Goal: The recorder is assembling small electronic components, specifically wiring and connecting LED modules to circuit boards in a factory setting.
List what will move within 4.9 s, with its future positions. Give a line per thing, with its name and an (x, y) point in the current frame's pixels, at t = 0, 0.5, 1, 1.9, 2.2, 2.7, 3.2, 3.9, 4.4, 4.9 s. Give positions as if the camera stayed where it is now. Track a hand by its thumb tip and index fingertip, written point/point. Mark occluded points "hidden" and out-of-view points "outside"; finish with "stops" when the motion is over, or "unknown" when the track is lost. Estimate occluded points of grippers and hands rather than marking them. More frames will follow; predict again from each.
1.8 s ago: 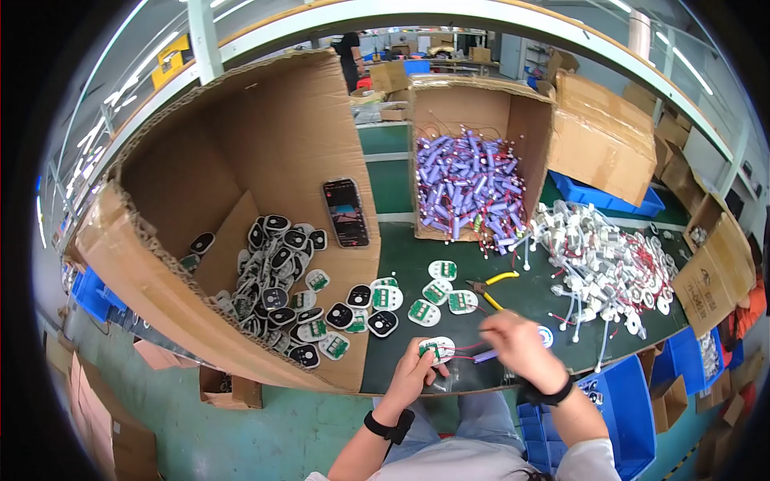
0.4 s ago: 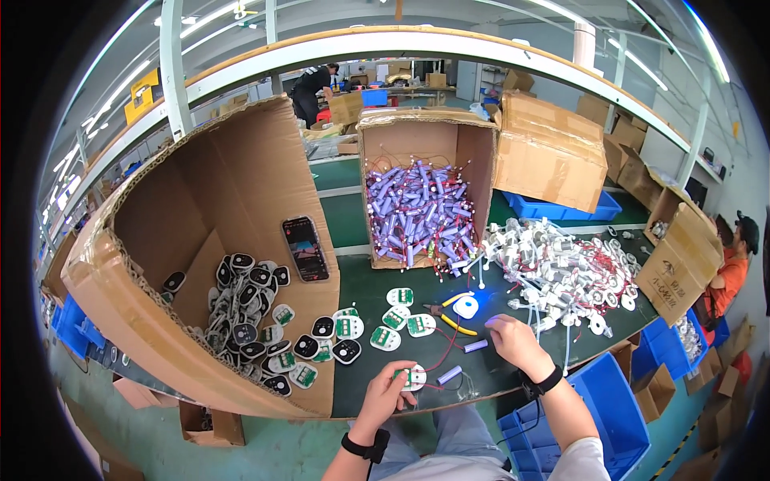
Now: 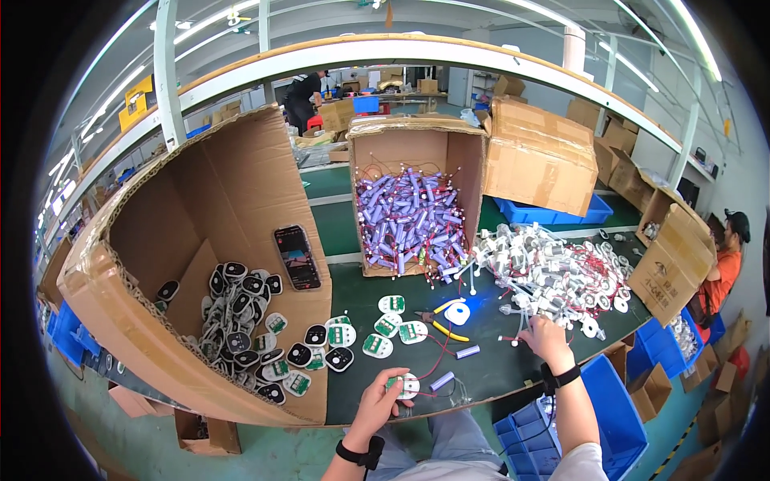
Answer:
oval control panel with green circuit board: (404, 386) (407, 387) (406, 387) (403, 388) (403, 389) (401, 385) (392, 378) (388, 374) stops
small white pump motor with tube: hidden hidden (552, 282) (488, 308) (500, 312) (514, 291) (531, 265) (461, 373) (476, 356) (465, 358)
right hand: (524, 333)/(534, 328) (526, 316)/(536, 303) (551, 264)/(544, 255) (533, 298)/(523, 293) (533, 322)/(533, 315) (486, 298)/(493, 289) (547, 257)/(539, 248) (446, 344)/(448, 341) (401, 379)/(400, 373) (403, 381)/(402, 376)

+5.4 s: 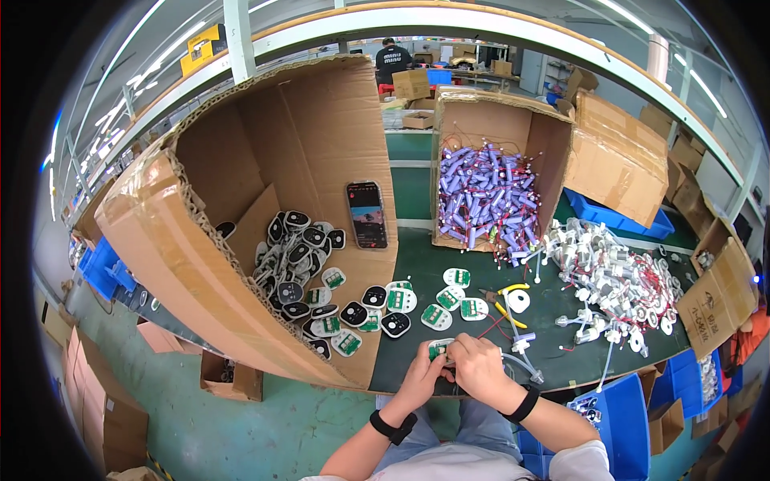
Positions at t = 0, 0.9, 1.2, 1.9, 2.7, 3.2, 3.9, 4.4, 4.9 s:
oval control panel with green circuit board: (440, 350) (437, 348) (443, 348) (441, 346) (444, 349) (448, 349) (471, 356) (467, 381) (480, 389)
white ring-shaped LED module: (519, 301) (519, 301) (519, 301) (519, 301) (519, 301) (519, 301) (511, 316) (503, 351) (492, 388)
purple battery with wires: (498, 366) (498, 366) (498, 366) (498, 366) (498, 366) (496, 379) hidden hidden (494, 461)
small white pump motor with tube: (521, 344) (519, 346) (486, 356) (488, 359) (490, 365) (490, 366) (487, 366) (485, 395) (488, 398)
left hand: (443, 356)/(445, 347) (440, 354)/(444, 347) (442, 353)/(446, 346) (439, 351)/(441, 349) (442, 354)/(444, 349) (445, 355)/(448, 350) (469, 369)/(469, 357) (467, 405)/(466, 385) (474, 404)/(475, 382)
right hand: (451, 365)/(455, 358) (449, 361)/(452, 354) (504, 348)/(512, 334) (524, 359)/(535, 348) (510, 371)/(515, 361) (491, 385)/(508, 366) (490, 375)/(501, 362) (461, 400)/(487, 378) (491, 415)/(506, 384)

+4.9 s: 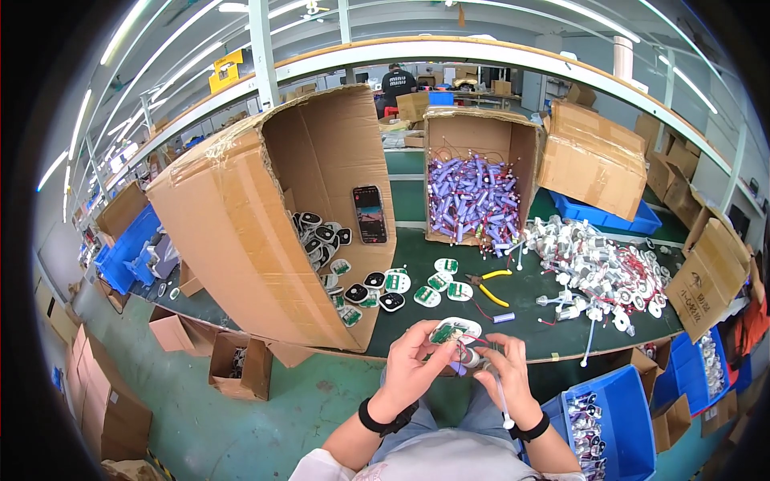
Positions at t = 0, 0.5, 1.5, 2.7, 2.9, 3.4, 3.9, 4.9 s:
oval control panel with green circuit board: (455, 332) (495, 349) (525, 344) (666, 394) (656, 442) hidden hidden hidden
white ring-shaped LED module: (477, 355) (465, 389) hidden hidden hidden hidden hidden hidden
purple battery with wires: (457, 367) (489, 421) hidden hidden hidden hidden hidden hidden
small white pump motor with tube: (470, 357) (500, 421) (543, 367) hidden hidden hidden hidden hidden
left hand: (450, 345)/(451, 326) (491, 362)/(493, 347) (519, 354)/(520, 340) (665, 392)/(660, 396) (653, 441)/(651, 442) unknown
right hand: (474, 373)/(486, 344) (490, 393)/(472, 386) (534, 365)/(528, 365) (654, 429)/(654, 427) (645, 472)/(647, 470) unknown

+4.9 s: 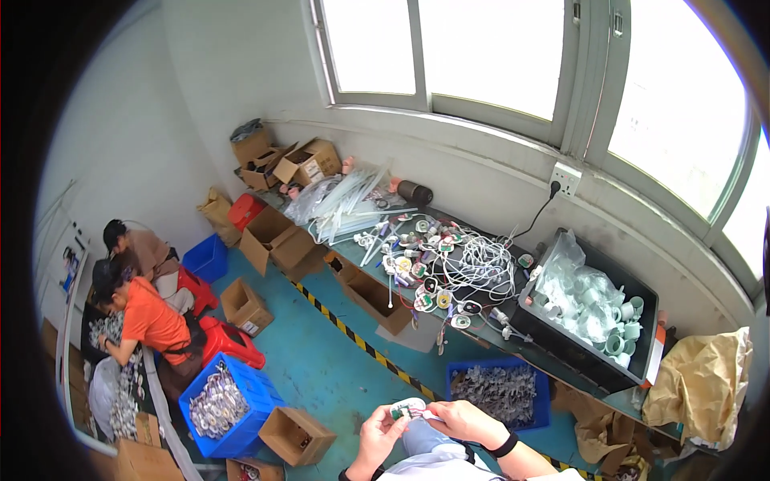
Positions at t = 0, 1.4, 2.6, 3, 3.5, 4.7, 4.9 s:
oval control panel with green circuit board: (408, 410) (404, 244) (375, 223) (379, 222) (382, 228) (398, 232) (397, 232)
small white pump motor with tube: hidden (410, 268) (388, 237) (391, 236) (394, 246) (407, 253) (406, 252)
white charging cable: hidden hidden (485, 252) (471, 250) (502, 259) (506, 278) (514, 269)
left hand: (407, 418)/(404, 409) (412, 247)/(408, 247) (377, 219)/(376, 225) (380, 219)/(380, 225) (383, 225)/(381, 228) (398, 230)/(397, 233) (398, 230)/(397, 233)
right hand: (430, 421)/(432, 414) (398, 267)/(400, 260) (488, 251)/(491, 256) (474, 249)/(476, 252) (501, 262)/(507, 256) (507, 277)/(510, 281) (513, 269)/(515, 273)

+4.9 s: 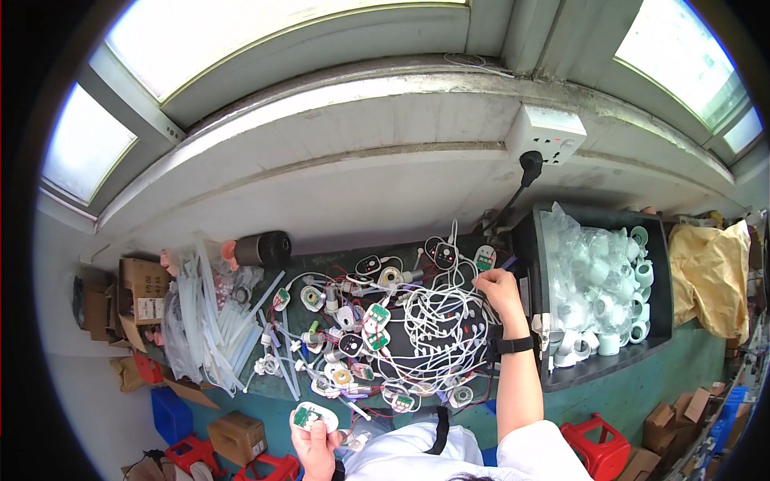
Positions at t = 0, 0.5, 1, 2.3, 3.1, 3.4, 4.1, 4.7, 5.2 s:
oval control panel with green circuit board: (314, 418) (314, 421) (312, 406) (380, 352) (382, 357) (381, 359) (376, 360) (371, 372) (375, 377)
white charging cable: (474, 279) (478, 274) (457, 269) (407, 352) (407, 355) (407, 357) (402, 357) (398, 363) (399, 367)
left hand: (314, 420)/(313, 413) (314, 422)/(312, 415) (315, 408)/(311, 402) (389, 370)/(383, 338) (383, 370)/(382, 332) (377, 372)/(383, 332) (376, 372)/(384, 335) (381, 368)/(365, 346) (381, 369)/(376, 365)
right hand: (475, 283)/(478, 282) (479, 279)/(482, 278) (461, 275)/(461, 277) (409, 358)/(412, 351) (411, 361)/(417, 352) (412, 364)/(418, 355) (405, 362)/(412, 356) (406, 368)/(407, 361) (403, 372)/(406, 365)

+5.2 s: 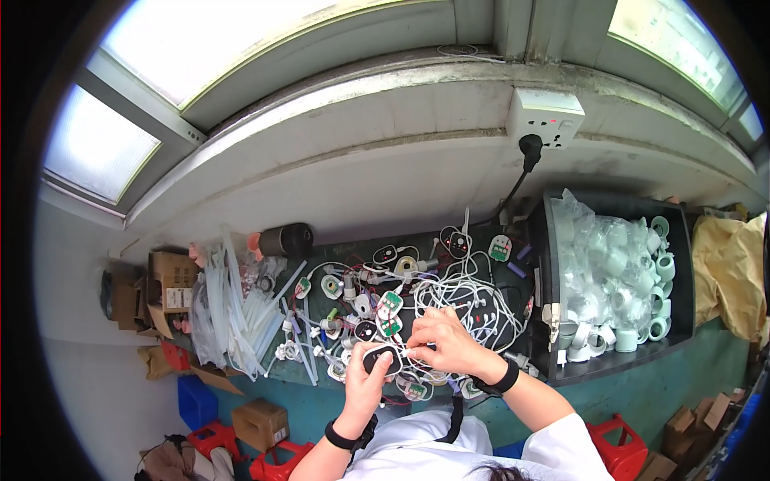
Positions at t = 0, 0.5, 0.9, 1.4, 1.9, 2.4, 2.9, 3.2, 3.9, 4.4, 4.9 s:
oval control panel with green circuit board: (383, 361) (381, 353) (390, 356) (402, 353) (405, 345) (364, 313) (357, 286) (361, 282) (357, 292) (357, 292) hidden
small white pump motor with tube: hidden hidden hidden hidden (362, 371) (319, 319) (322, 297) (329, 295) hidden hidden hidden
white charging cable: (409, 352) (409, 346) (415, 341) (428, 336) (432, 328) (401, 309) (385, 285) (387, 282) (388, 285) (388, 285) hidden
left hand: (389, 353)/(385, 349) (391, 347)/(386, 345) (407, 371)/(391, 324) (403, 375)/(402, 360) (376, 381)/(376, 371) (323, 323)/(318, 312) (326, 305)/(323, 293) (335, 299)/(327, 290) (336, 301)/(327, 283) (427, 324)/(426, 316) (427, 317)/(420, 315)
right hand: (411, 356)/(414, 350) (409, 347)/(412, 343) (415, 344)/(418, 339) (427, 339)/(431, 335) (429, 333)/(433, 329) (396, 313)/(400, 311) (454, 300)/(448, 292) (487, 302)/(485, 295) (448, 305)/(453, 302) (468, 296)/(472, 294) (502, 325)/(507, 326)

